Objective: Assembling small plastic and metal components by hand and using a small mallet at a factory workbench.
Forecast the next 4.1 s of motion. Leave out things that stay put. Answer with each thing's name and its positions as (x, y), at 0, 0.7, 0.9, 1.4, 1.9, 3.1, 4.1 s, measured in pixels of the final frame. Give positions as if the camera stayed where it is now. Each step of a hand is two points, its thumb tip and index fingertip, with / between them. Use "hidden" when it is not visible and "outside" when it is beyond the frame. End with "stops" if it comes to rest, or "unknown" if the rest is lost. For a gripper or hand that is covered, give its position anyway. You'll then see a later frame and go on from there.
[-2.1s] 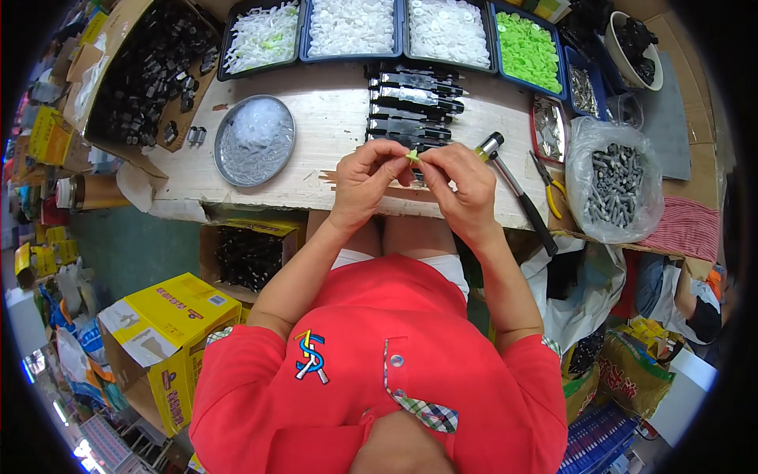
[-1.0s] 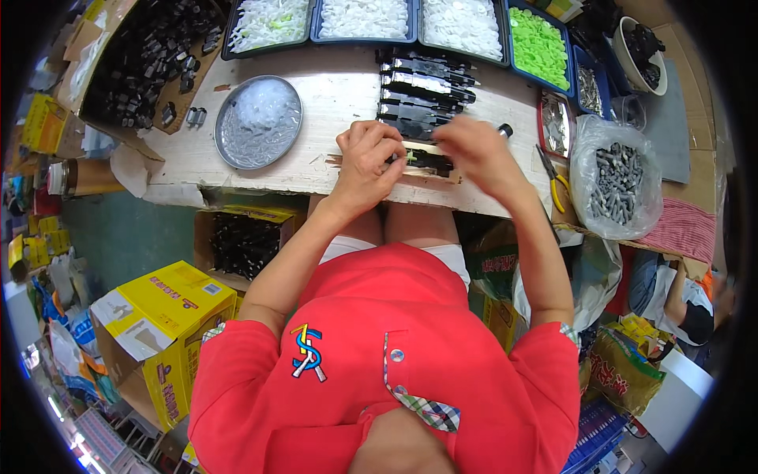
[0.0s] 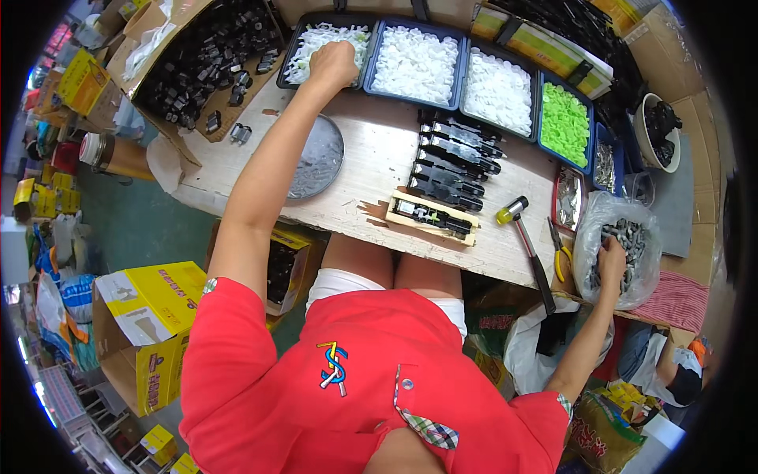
grey plastic cylinder part: hidden (612, 255) (611, 258) (624, 242) (450, 209) (458, 222) (451, 219)
small white plastic lever: hidden (308, 76) (286, 128) (288, 154) (386, 175) (432, 212) (433, 212)
left hand: (352, 70)/(345, 64) (311, 69)/(309, 66) (288, 132)/(285, 128) (285, 154)/(284, 151) (378, 180)/(380, 173) (429, 222)/(434, 203) (430, 222)/(435, 204)
right hand: (603, 249)/(609, 245) (611, 262)/(614, 256) (608, 264)/(613, 258) (623, 241)/(627, 237) (464, 223)/(463, 207) (476, 237)/(476, 224) (469, 230)/(465, 221)

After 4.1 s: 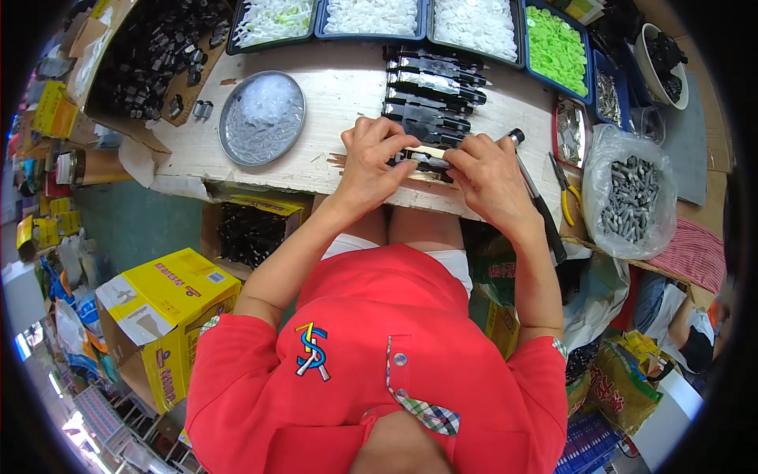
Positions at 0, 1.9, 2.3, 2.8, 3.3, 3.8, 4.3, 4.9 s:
black plastic housing cover: hidden hidden outside outside outside (404, 155) (405, 157) (417, 160)
black slotted plastic housing half: hidden hidden hidden outside (472, 17) stops
left hand: (411, 168)/(414, 147) (399, 176)/(401, 171) (402, 180)/(400, 175) (405, 173)/(405, 168) (408, 175)/(407, 168) (379, 170)/(377, 132) (377, 165)/(391, 142) (381, 164)/(415, 160)
right hand: (456, 172)/(451, 162) outside outside outside (517, 20)/(521, 2) (427, 170)/(425, 146) (423, 171)/(421, 146) (516, 179)/(519, 163)

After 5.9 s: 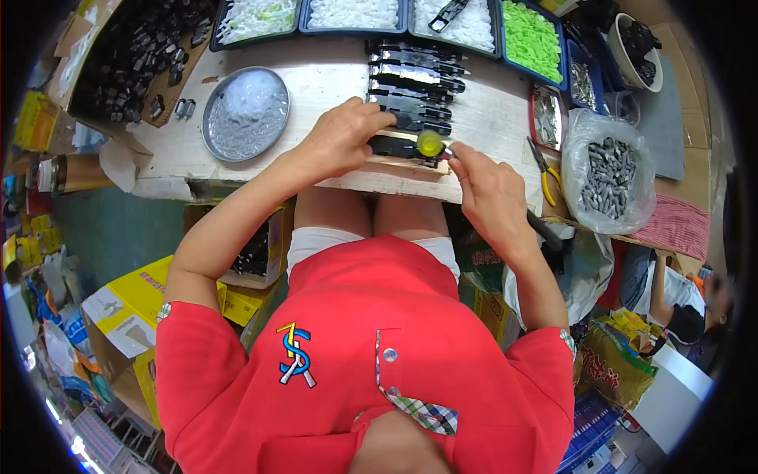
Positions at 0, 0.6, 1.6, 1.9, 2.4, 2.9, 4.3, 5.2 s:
small mallet with yellow tip and black grip: (486, 190) (446, 152) (429, 175) (512, 180) stops
black plastic housing half with inner parts: hidden hidden hidden hidden (411, 94) (407, 120) stops
black plastic housing cover: (403, 148) (403, 148) (403, 148) (403, 148) (411, 91) (403, 116) stops
black slotted plastic housing half: (449, 13) (449, 13) (449, 13) (449, 13) (449, 13) (456, 6) (389, 151) (399, 147)
small black and silver cap piece: (189, 109) (189, 109) (189, 109) (189, 109) (189, 109) (183, 108) (345, 129) (367, 143)
left hand: (363, 146)/(393, 121) (394, 191)/(404, 174) (365, 213)/(376, 205) (363, 162)/(373, 141) (391, 105)/(407, 92) (199, 101)/(193, 93) (340, 122)/(339, 118) (364, 134)/(360, 129)
right hand: (451, 166)/(457, 157) (412, 123)/(419, 123) (398, 167)/(395, 151) (489, 147)/(493, 137) (489, 70)/(469, 44) (472, 25)/(453, 14) (384, 160)/(376, 134) (444, 139)/(441, 124)

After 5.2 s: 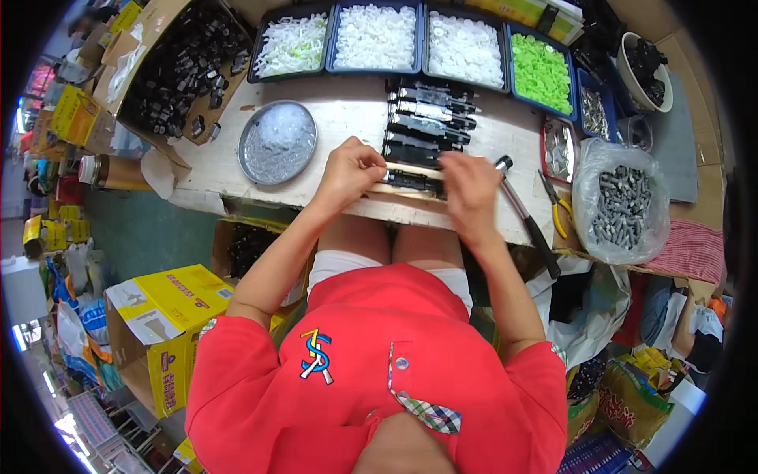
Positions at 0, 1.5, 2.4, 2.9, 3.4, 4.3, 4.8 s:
small white plastic part: hidden (406, 167) (404, 180) (385, 174) hidden hidden hidden
small round white plastic part: hidden hidden hidden hidden hidden (463, 48) (405, 109)
left hand: (384, 168)/(380, 163) (403, 167)/(414, 157) (396, 179)/(407, 172) (383, 171)/(387, 153) (393, 188)/(398, 168) (463, 52)/(461, 46) (400, 107)/(403, 103)
right hand: (456, 175)/(452, 160) (437, 155)/(433, 146) (413, 172)/(410, 164) (412, 179)/(411, 170) (431, 178)/(426, 171) (565, 147)/(563, 144) (567, 145)/(564, 140)

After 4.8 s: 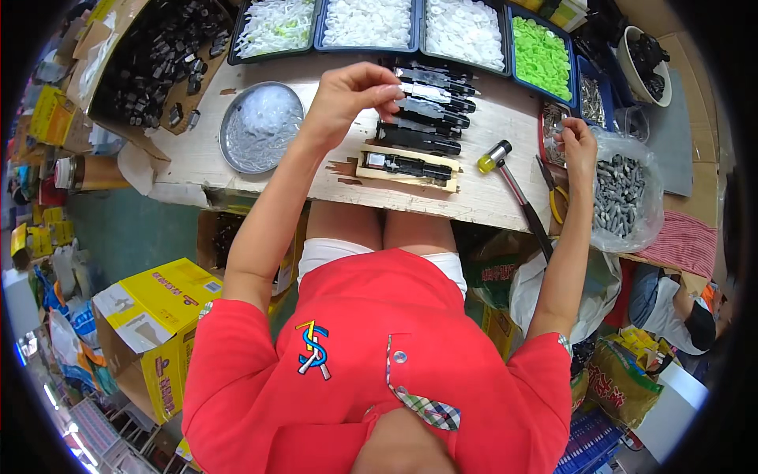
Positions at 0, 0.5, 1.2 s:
small round white plastic part: (402, 90) (419, 96) hidden
tiny metal part: (561, 124) (519, 112) (437, 153)
left hand: (396, 88)/(400, 83) (416, 96)/(418, 93) (381, 30)/(383, 22)
right hand: (564, 130)/(560, 125) (524, 123)/(524, 116) (442, 155)/(442, 148)

